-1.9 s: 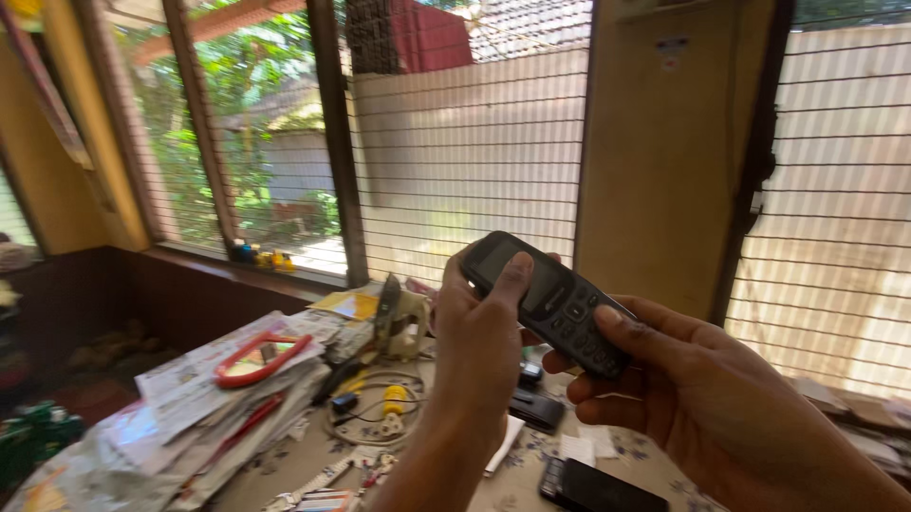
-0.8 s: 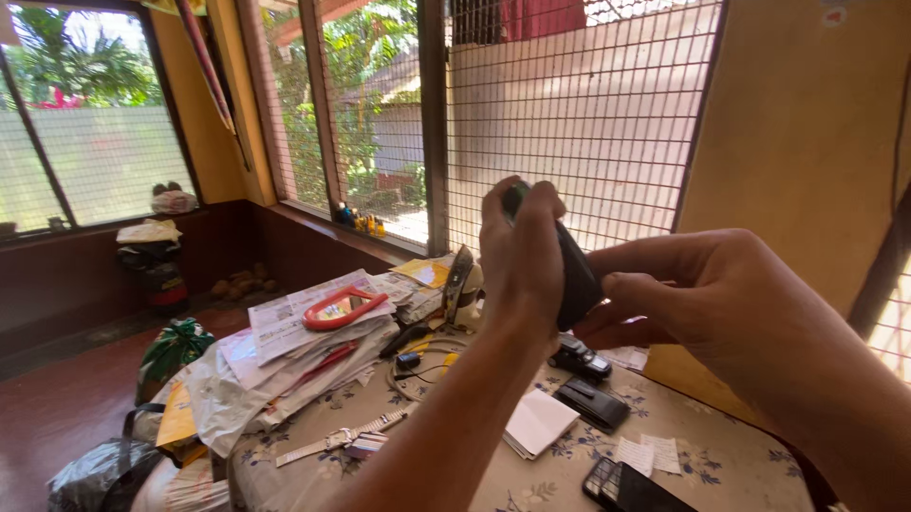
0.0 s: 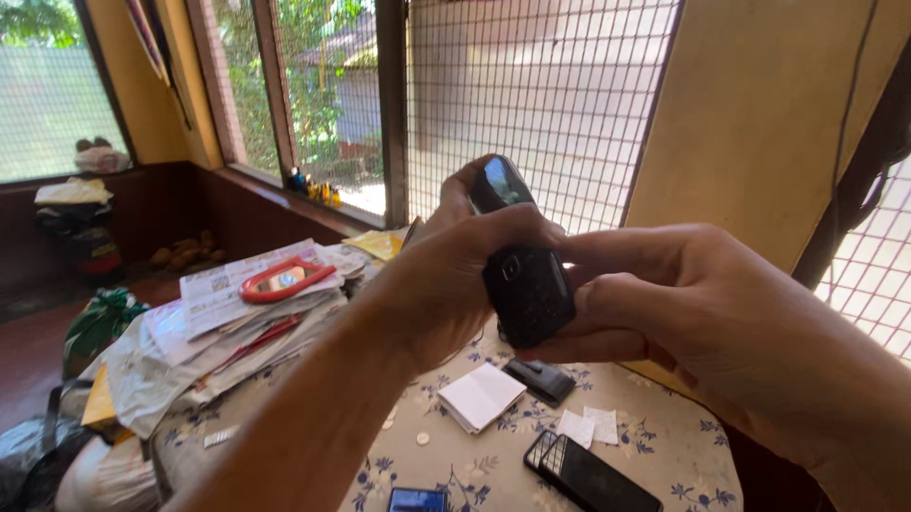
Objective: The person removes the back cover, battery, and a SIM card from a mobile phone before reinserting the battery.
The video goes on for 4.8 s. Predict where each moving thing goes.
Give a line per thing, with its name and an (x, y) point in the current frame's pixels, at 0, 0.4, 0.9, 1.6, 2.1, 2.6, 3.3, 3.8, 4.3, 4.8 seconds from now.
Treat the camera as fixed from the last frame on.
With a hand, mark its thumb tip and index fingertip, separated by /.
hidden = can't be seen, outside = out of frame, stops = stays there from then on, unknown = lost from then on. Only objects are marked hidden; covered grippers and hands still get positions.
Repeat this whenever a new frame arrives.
black keypad mobile phone: (521, 256) (456, 315) (451, 291) (494, 267) (499, 318) (506, 335) (520, 351) (518, 351) (516, 363) (479, 262)
left hand: (543, 232)/(502, 178) (475, 279)/(433, 220) (471, 260)/(418, 216) (532, 250)/(452, 178) (530, 300)/(458, 239) (535, 315)/(507, 273) (553, 352)/(518, 273) (562, 368)/(509, 272) (558, 381)/(511, 296) (475, 224)/(471, 228)
right hand: (579, 292)/(550, 274) (481, 339)/(481, 332) (504, 319)/(474, 313) (536, 310)/(516, 286) (536, 324)/(512, 318) (528, 289)/(513, 293) (543, 290)/(522, 289) (541, 302)/(528, 295) (532, 312)/(524, 311) (529, 289)/(516, 276)

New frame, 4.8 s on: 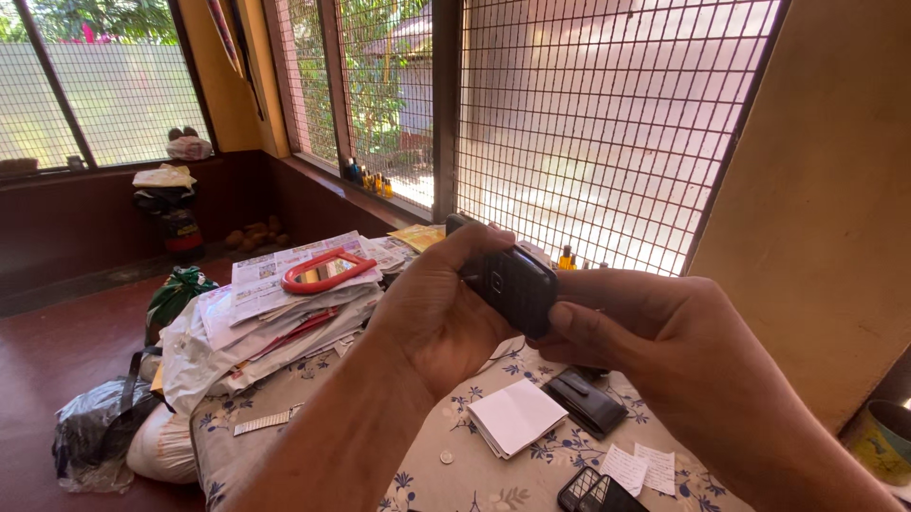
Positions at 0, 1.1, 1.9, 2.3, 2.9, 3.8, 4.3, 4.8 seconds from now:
black keypad mobile phone: (505, 276) (569, 302) (604, 352) (599, 373) (589, 368) (628, 297) (633, 327) (657, 347)
black phone back cover: hidden (560, 310) (587, 354) hidden hidden (524, 348) hidden hidden
black and white phone battery: hidden hidden hidden hidden hidden (620, 293) (649, 315) (699, 352)
left hand: (502, 230)/(500, 234) (564, 323)/(551, 258) (587, 298)/(600, 320) (594, 309)/(628, 320) (578, 325)/(620, 321) (491, 344)/(525, 332) unknown
right hand: (564, 314)/(551, 294) (611, 336)/(608, 303) (600, 398)/(599, 292) (607, 422)/(583, 317) (599, 412)/(575, 319) (645, 337)/(660, 253) (697, 354)/(705, 282) (750, 404)/(755, 354)

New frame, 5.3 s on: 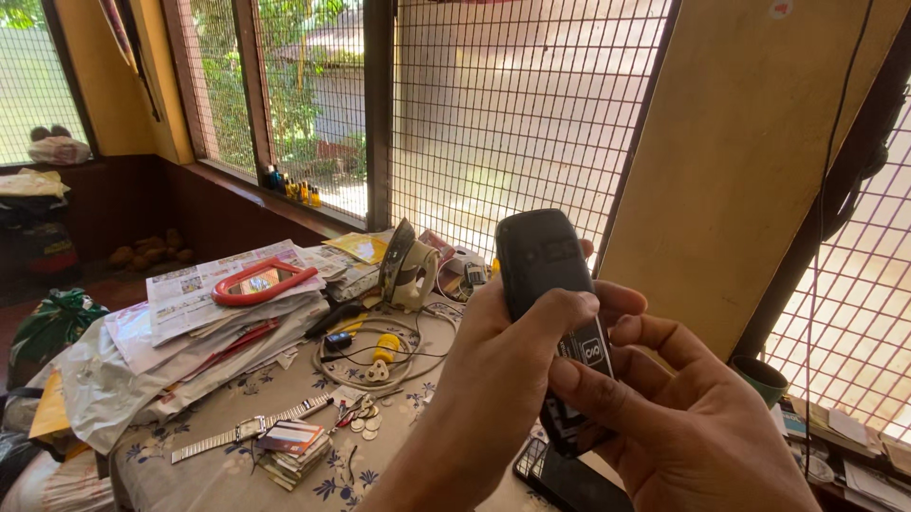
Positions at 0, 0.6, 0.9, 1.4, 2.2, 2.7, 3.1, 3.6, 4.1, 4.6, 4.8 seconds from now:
black keypad mobile phone: (557, 327) (553, 280) (567, 277) (539, 271) (537, 311) (548, 310) (568, 340) (597, 315) (632, 289) (653, 266) (663, 264)
black and white phone battery: (584, 348) (565, 302) (579, 298) (641, 272) (652, 302) (682, 368) (723, 451) (734, 366) (736, 420) (746, 442) (739, 443)
SIM card: hidden hidden hidden (551, 276) (549, 313) (559, 310) (571, 294) (587, 272) (607, 246) (627, 218) (639, 182)
left hand: (574, 287)/(601, 294) (508, 180)/(575, 210) (530, 159)/(600, 209) (472, 166)/(548, 200) (536, 215)/(557, 243) (549, 275)/(562, 267) (579, 333)/(586, 295) (573, 296)/(546, 271) (606, 241)/(610, 218) (622, 215)/(637, 193) (637, 178)/(653, 182)
right hand: (587, 370)/(606, 335) (558, 357)/(589, 246) (555, 347)/(587, 254) (675, 262)/(662, 249) (691, 316)/(672, 299) (705, 344)/(681, 336) (687, 348)/(692, 395) (653, 336)/(655, 355) (629, 374)/(656, 344) (612, 386)/(629, 366) (606, 395)/(615, 373)

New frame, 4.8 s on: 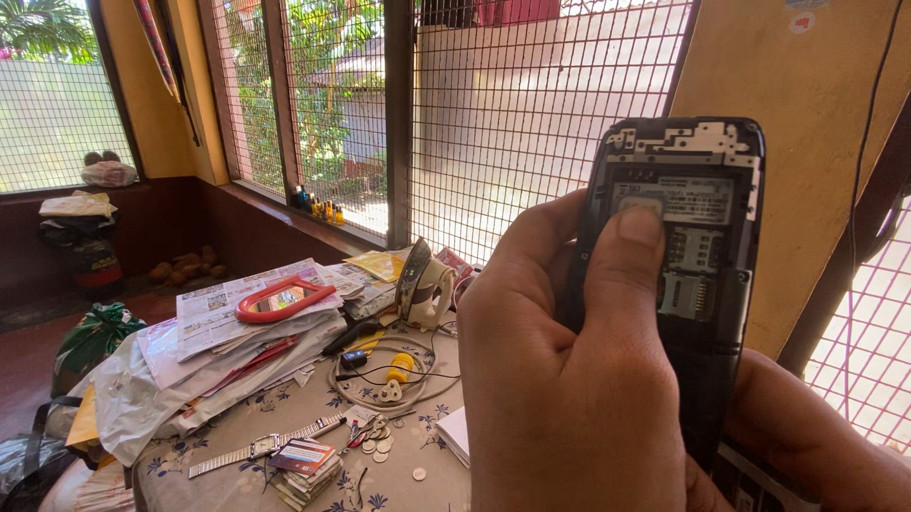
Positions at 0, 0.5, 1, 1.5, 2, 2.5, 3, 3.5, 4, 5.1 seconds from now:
black keypad mobile phone: (672, 292) (627, 396) (583, 437) (611, 396) (603, 392) (608, 362) (631, 363) (619, 368) (609, 353) (581, 316)
black and white phone battery: (762, 484) (870, 380) (775, 394) (750, 322) (812, 363) (890, 415) (882, 406) (874, 398) (866, 391) (875, 315)
SIM card: (641, 210) hidden hidden hidden (686, 323) (687, 299) (676, 326) (664, 329) (741, 254) (673, 268)
left hand: (635, 207)/(656, 209) (637, 305)/(636, 334) (590, 340)/(610, 386) (608, 291)/(607, 331) (591, 290)/(642, 319) (643, 269)/(661, 313) (667, 283)/(670, 334) (649, 283)/(652, 347) (618, 313)/(657, 276) (591, 321)/(590, 293)
right hand: (616, 426)/(628, 402) (714, 341)/(713, 297) (652, 412)/(655, 389) (650, 378)/(686, 356) (689, 393)/(683, 344) (696, 332)/(724, 293) (708, 369)/(704, 320) (716, 386)/(691, 333) (801, 267)/(780, 281) (713, 278)/(714, 263)

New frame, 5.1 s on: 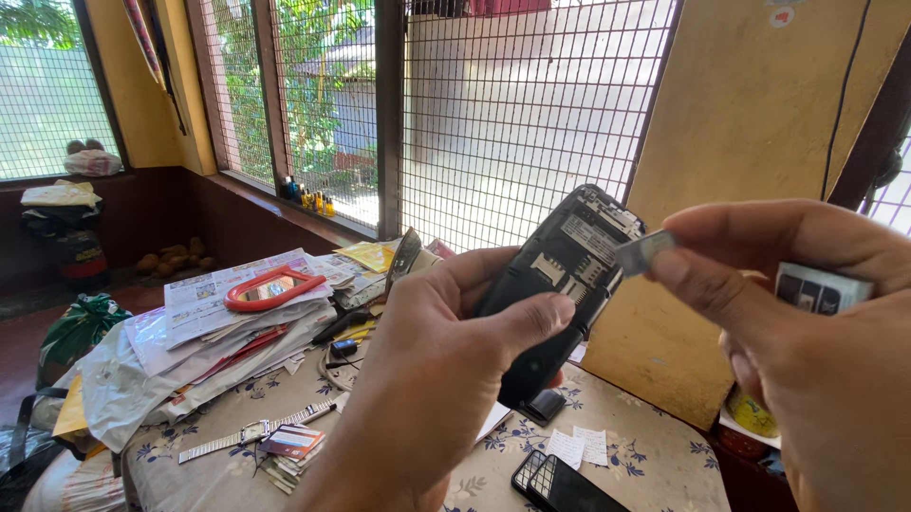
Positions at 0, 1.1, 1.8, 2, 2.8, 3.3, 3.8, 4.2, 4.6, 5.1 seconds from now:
black keypad mobile phone: (558, 296) (580, 295) (576, 292) (580, 286) (540, 303) (488, 316) (477, 297) (495, 312) (517, 300) (522, 273)
black and white phone battery: (821, 292) (764, 271) (697, 345) (735, 337) (721, 388) (660, 418) (621, 335) (630, 323) (639, 321) (639, 324)
SIM card: (645, 252) (596, 262) (572, 267) (575, 256) (526, 270) (479, 269) (455, 264) (477, 275) (508, 270) (509, 260)
left hand: (566, 299)/(568, 275) (583, 311)/(573, 295) (584, 300)/(597, 281) (584, 294)/(599, 286) (516, 270)/(536, 285) (470, 271)/(481, 280) (450, 263)/(488, 275) (531, 274)/(532, 283) (586, 316)/(560, 305) (595, 329)/(547, 283)
right hand: (681, 260)/(683, 247) (635, 245)/(658, 253) (613, 296)/(608, 261) (621, 292)/(636, 253) (674, 307)/(654, 310) (657, 392)/(604, 365) (662, 312)/(640, 301) (665, 314)/(617, 307) (679, 343)/(634, 323) (657, 345)/(640, 310)

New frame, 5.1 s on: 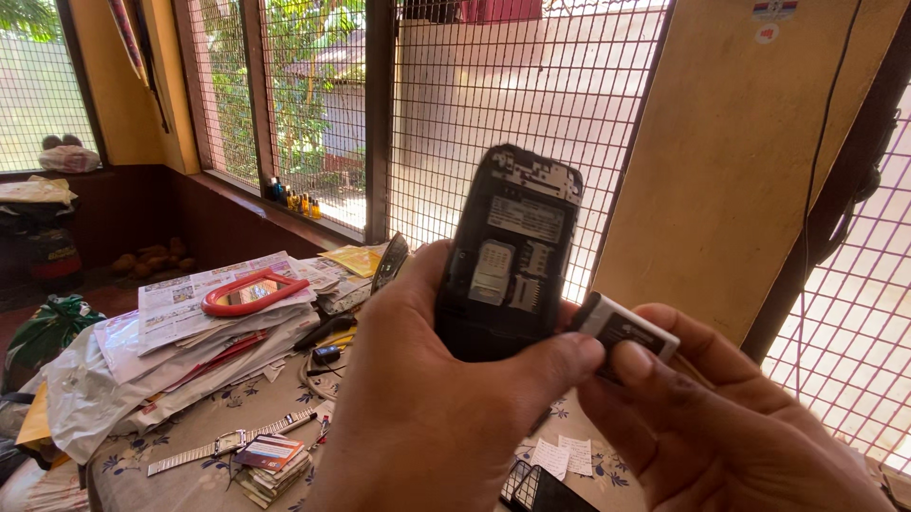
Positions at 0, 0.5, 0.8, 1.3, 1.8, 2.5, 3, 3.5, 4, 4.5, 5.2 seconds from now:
black keypad mobile phone: (507, 284) (504, 276) (494, 273) (521, 307) (539, 325) (546, 347) (548, 374) (556, 359) (556, 365) (559, 363) (586, 359)
black and white phone battery: (626, 336) (630, 329) (655, 316) (706, 280) (669, 253) (641, 287) (640, 307) (581, 296) (569, 293) (574, 302) (603, 303)
SIM card: (492, 270) (484, 266) (483, 259) (508, 256) (534, 271) (541, 291) (543, 320) hidden hidden hidden hidden
left hand: (582, 346)/(533, 295) (578, 338)/(535, 281) (560, 323)/(518, 277) (551, 308)/(518, 283) (566, 332)/(536, 226) (580, 320)/(553, 258) (585, 362)/(564, 298) (552, 300)/(564, 280) (543, 308)/(586, 286) (534, 316)/(569, 273) (560, 282)/(594, 284)
right hand: (645, 358)/(628, 322) (626, 357)/(636, 316) (677, 340)/(688, 302) (728, 301)/(746, 273) (723, 276)/(713, 253) (674, 306)/(696, 279) (681, 310)/(742, 254) (586, 351)/(599, 309) (597, 332)/(587, 309) (603, 349)/(623, 295) (634, 305)/(634, 278)

